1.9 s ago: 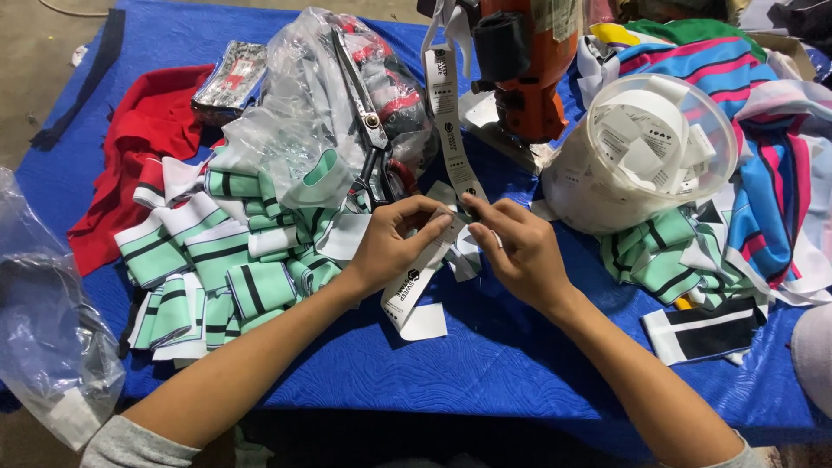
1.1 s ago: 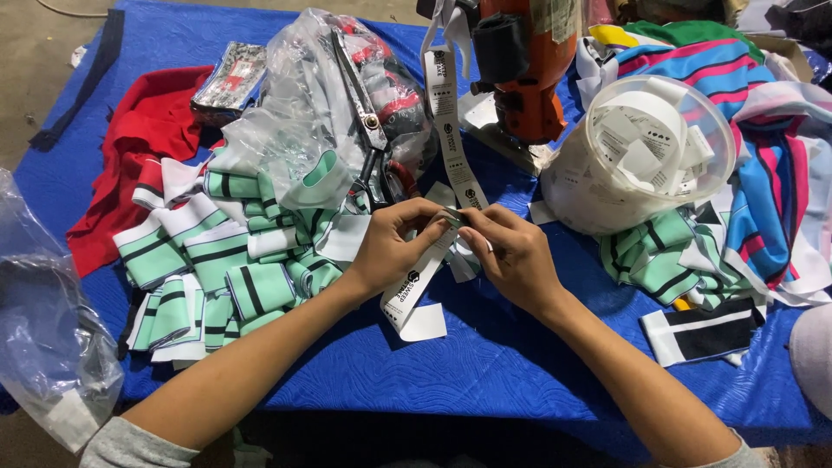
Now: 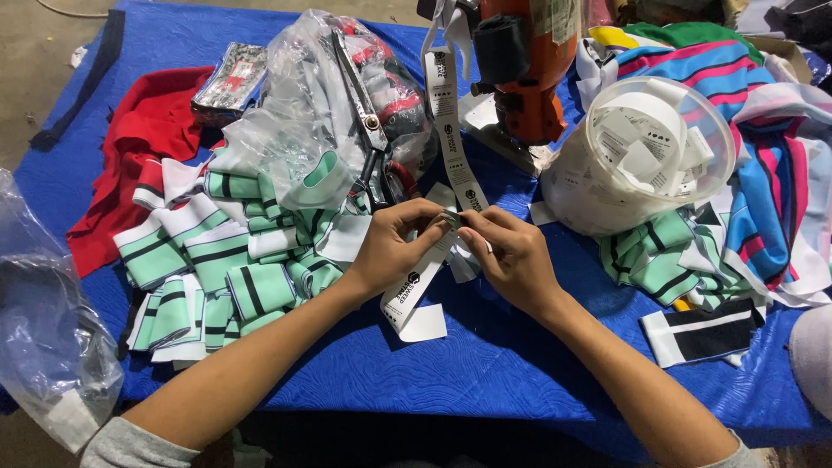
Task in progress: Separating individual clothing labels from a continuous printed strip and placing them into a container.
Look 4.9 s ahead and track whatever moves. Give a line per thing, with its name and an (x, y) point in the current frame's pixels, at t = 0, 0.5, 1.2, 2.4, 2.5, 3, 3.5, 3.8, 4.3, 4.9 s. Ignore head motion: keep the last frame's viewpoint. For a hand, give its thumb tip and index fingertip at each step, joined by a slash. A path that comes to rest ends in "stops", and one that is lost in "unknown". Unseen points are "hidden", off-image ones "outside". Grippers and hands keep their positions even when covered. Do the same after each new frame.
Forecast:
long white printed clothing label: (411, 285) (411, 284) (400, 241) (425, 253) (426, 248) (417, 226) (433, 208) (429, 207) (457, 213) (474, 199)
thread snips wrapped in white cloth: (455, 218) (455, 219) (514, 212) (505, 204) stops
left hand: (450, 225)/(457, 216) (449, 226)/(458, 219) (385, 166)/(394, 153) (414, 203)/(454, 199) (413, 200)/(448, 192) (402, 203)/(442, 194) (447, 224)/(442, 198) (450, 220)/(442, 194) (448, 221)/(461, 213) (443, 212)/(456, 204)
right hand: (463, 229)/(453, 211) (463, 229)/(453, 213) (485, 203)/(487, 196) (446, 252)/(439, 234) (455, 247)/(445, 237) (438, 271)/(430, 253) (481, 233)/(463, 212) (492, 222)/(473, 200) (490, 210)/(481, 194) (520, 202)/(520, 188)

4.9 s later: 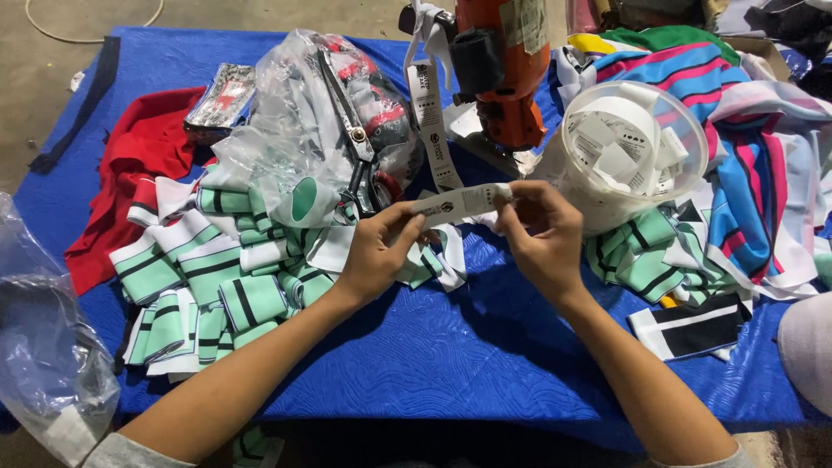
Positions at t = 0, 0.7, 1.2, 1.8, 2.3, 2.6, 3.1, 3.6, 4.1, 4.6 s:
long white printed clothing label: (458, 204) (610, 129) stops
thread snips wrapped in white cloth: (485, 208) (485, 208) (474, 207) (496, 212) (505, 210) (501, 218) (476, 259) (485, 244) stops
continuous white printed label strip: (434, 138) (434, 138) (434, 138) (434, 138) (443, 141) (438, 148) (422, 178) stops
left hand: (426, 218)/(439, 210) (471, 286)/(477, 250) (465, 270)/(460, 232) (467, 269)/(458, 229) (463, 264)/(463, 231) (438, 225)/(431, 209) (427, 215)/(420, 191) (433, 220)/(427, 202) (442, 232)/(435, 218) (444, 237)/(443, 225)
right hand: (501, 205)/(501, 192) (593, 157)/(600, 168) (473, 230)/(476, 194) (476, 222)/(482, 202) (477, 217)/(486, 226) (466, 224)/(473, 231) (441, 288)/(440, 279) (447, 259)/(446, 253) (448, 262)/(449, 258) (449, 262)/(451, 261)

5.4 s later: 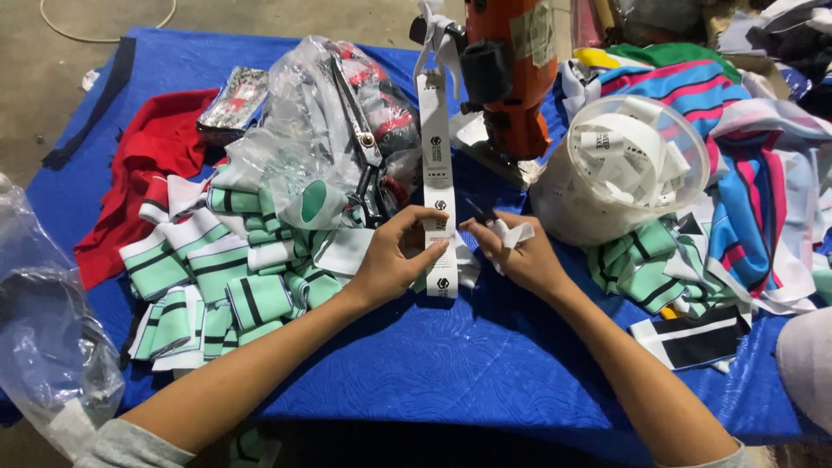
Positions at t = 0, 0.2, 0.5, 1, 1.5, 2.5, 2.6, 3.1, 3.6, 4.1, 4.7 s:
thread snips wrapped in white cloth: (502, 230) (494, 232) (502, 234) (498, 236) (495, 240) (493, 238) (494, 235) (499, 234) (491, 234) (489, 239) (491, 245)
left hand: (448, 246)/(448, 219) (449, 252)/(451, 219) (447, 251)/(448, 226) (442, 244)/(442, 226) (442, 247)/(442, 217) (446, 252)/(447, 220) (445, 253)/(446, 221) (442, 252)/(441, 221) (450, 258)/(449, 218) (447, 256)/(449, 212) (447, 271)/(455, 225)
right hand: (469, 226)/(472, 244) (487, 208)/(483, 250) (492, 207)/(488, 246) (474, 224)/(482, 258) (477, 231)/(471, 255) (473, 231)/(466, 252) (474, 227)/(473, 255) (482, 237)/(471, 243) (473, 240)/(478, 263) (474, 241)/(486, 268) (473, 251)/(493, 278)

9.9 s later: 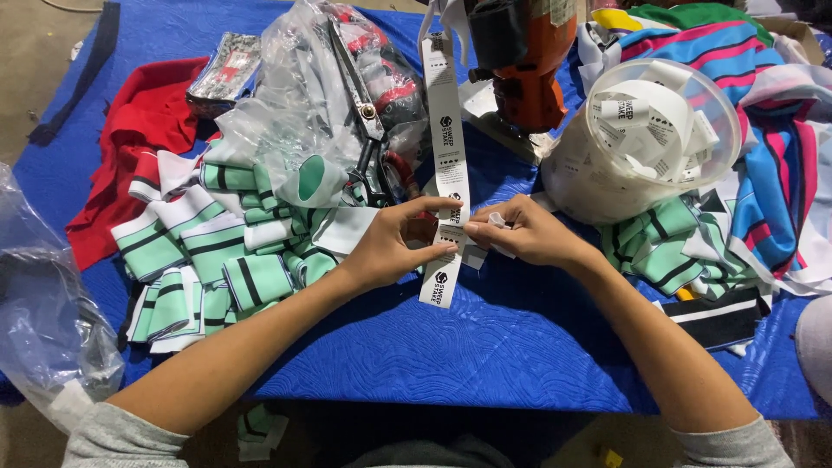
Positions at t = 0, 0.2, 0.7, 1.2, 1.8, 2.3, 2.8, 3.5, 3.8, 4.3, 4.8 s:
thread snips wrapped in white cloth: (487, 222) (488, 222) (492, 221) (497, 226) (497, 224) (465, 211) (457, 223) stops
continuous white printed label strip: (450, 162) (448, 141) (447, 136) (444, 129) stops
short white printed clothing label: hidden (442, 269) (443, 270) (444, 260) (434, 250) (426, 253) stops
left hand: (454, 254)/(461, 204) (454, 254)/(463, 204) (451, 254)/(457, 196) (452, 246)/(441, 172) (454, 223)/(458, 213) (448, 223)/(451, 215) (445, 232)/(453, 225) stops
right hand: (464, 231)/(498, 257) (463, 231)/(496, 257) (465, 230)/(492, 257) (463, 235)/(462, 221) (460, 230)/(462, 221) (473, 218)/(457, 198) (464, 237)/(458, 212) stops

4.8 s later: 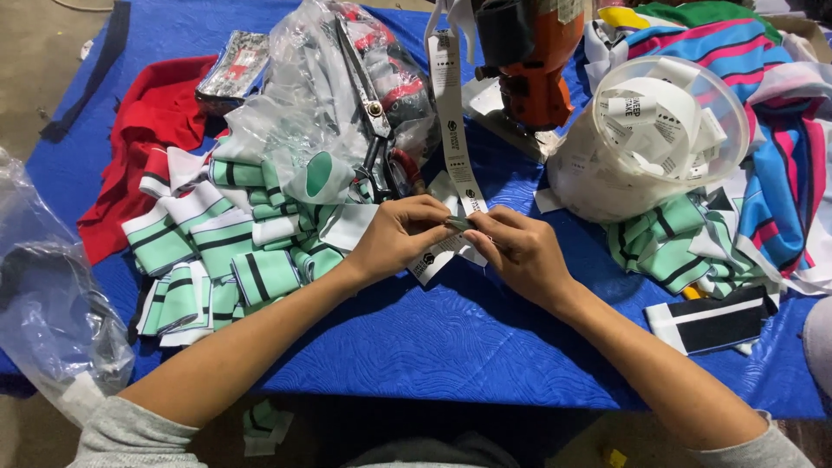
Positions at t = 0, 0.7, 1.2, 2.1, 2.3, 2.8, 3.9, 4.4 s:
thread snips wrapped in white cloth: (462, 224) (463, 225) (463, 226) (463, 228) (462, 228) (463, 229) (462, 227) (507, 203)
right hand: (470, 233)/(463, 214) (471, 236)/(464, 215) (473, 236)/(466, 217) (473, 238)/(466, 218) (472, 236)/(466, 218) (472, 236)/(463, 220) (472, 235)/(463, 219) (495, 199)/(502, 169)

